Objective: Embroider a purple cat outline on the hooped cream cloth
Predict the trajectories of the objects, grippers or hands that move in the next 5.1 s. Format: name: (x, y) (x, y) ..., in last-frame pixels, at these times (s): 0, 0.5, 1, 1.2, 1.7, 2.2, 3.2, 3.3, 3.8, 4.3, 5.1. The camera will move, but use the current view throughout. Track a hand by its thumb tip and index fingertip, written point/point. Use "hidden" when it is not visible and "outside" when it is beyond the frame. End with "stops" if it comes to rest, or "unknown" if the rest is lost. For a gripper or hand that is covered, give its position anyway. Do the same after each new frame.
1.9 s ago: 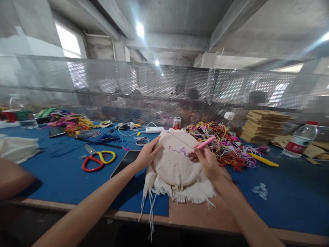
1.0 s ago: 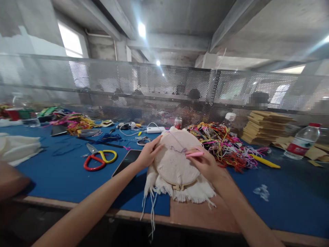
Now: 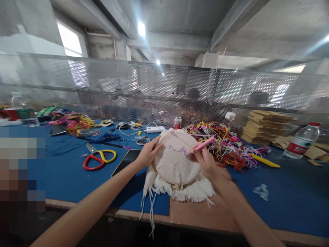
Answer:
pink punch needle: (204, 144) (202, 145) (193, 151) (201, 144) (200, 145) (198, 146) (197, 149) (196, 149) (192, 155) (203, 145) (199, 147)
right hand: (194, 150)/(193, 150) (193, 151)/(192, 152) (188, 156)/(187, 156) (193, 151)/(191, 152) (192, 152)/(190, 153) (190, 152)/(189, 154) unknown

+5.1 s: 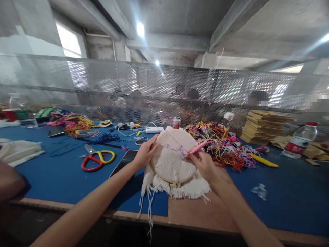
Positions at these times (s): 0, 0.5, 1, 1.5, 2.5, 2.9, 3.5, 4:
pink punch needle: (198, 148) (199, 146) (199, 145) (196, 147) (188, 156) (197, 145) (200, 144) (200, 144)
right hand: (188, 154)/(187, 154) (191, 151)/(188, 153) (192, 151)/(190, 154) (190, 153)/(189, 156) (185, 159)/(187, 162) (191, 152)/(189, 155) (193, 150)/(192, 152) (194, 150)/(192, 151)

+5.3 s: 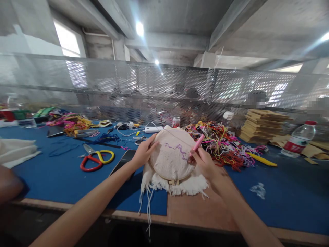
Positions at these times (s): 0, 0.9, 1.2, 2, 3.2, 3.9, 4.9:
pink punch needle: (197, 143) (187, 156) (191, 148) (195, 145) stops
right hand: (191, 150)/(191, 154) (184, 161)/(185, 162) (186, 156)/(185, 157) (190, 153)/(188, 153) (188, 155)/(187, 154) stops

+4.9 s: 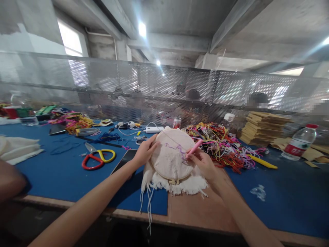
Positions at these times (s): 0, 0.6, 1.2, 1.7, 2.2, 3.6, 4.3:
pink punch needle: (195, 148) (192, 153) (192, 150) (194, 151) (190, 155) (174, 149) (183, 144)
right hand: (188, 155)/(186, 154) (185, 158)/(185, 157) (186, 157)/(184, 156) (186, 157)/(184, 155) (183, 159)/(182, 158) (175, 159)/(178, 159) (179, 153)/(178, 153)

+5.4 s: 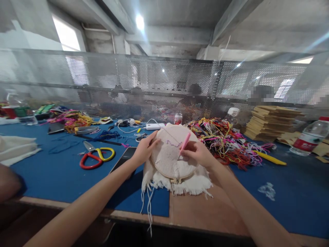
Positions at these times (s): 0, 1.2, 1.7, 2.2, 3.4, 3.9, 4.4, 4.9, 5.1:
pink punch needle: (185, 143) (184, 144) (183, 143) (184, 143) (175, 151) (183, 140) (178, 151) (183, 142) (183, 143)
right hand: (180, 153)/(179, 151) (179, 153)/(178, 151) (178, 153)/(177, 151) (178, 152)/(177, 150) (170, 160)/(172, 159) (177, 148)/(177, 147) (171, 158)/(172, 156) (176, 149)/(175, 149) (175, 150)/(175, 149)

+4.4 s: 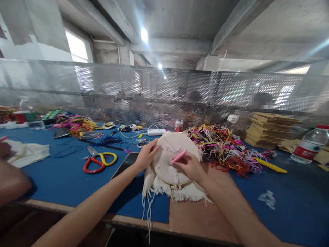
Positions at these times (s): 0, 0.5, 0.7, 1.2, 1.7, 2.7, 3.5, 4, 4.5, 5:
pink punch needle: (179, 156) (183, 148) (184, 149) (178, 153) (181, 151) (184, 148) (178, 152) (169, 145) (167, 144) (167, 141)
right hand: (172, 163)/(173, 162) (176, 155)/(176, 155) (176, 156)/(176, 155) (172, 159)/(172, 159) (174, 157)/(174, 156) (177, 153)/(176, 153) (171, 158)/(169, 157) (168, 154)/(170, 155) (166, 152)/(168, 156) (164, 148)/(166, 151)

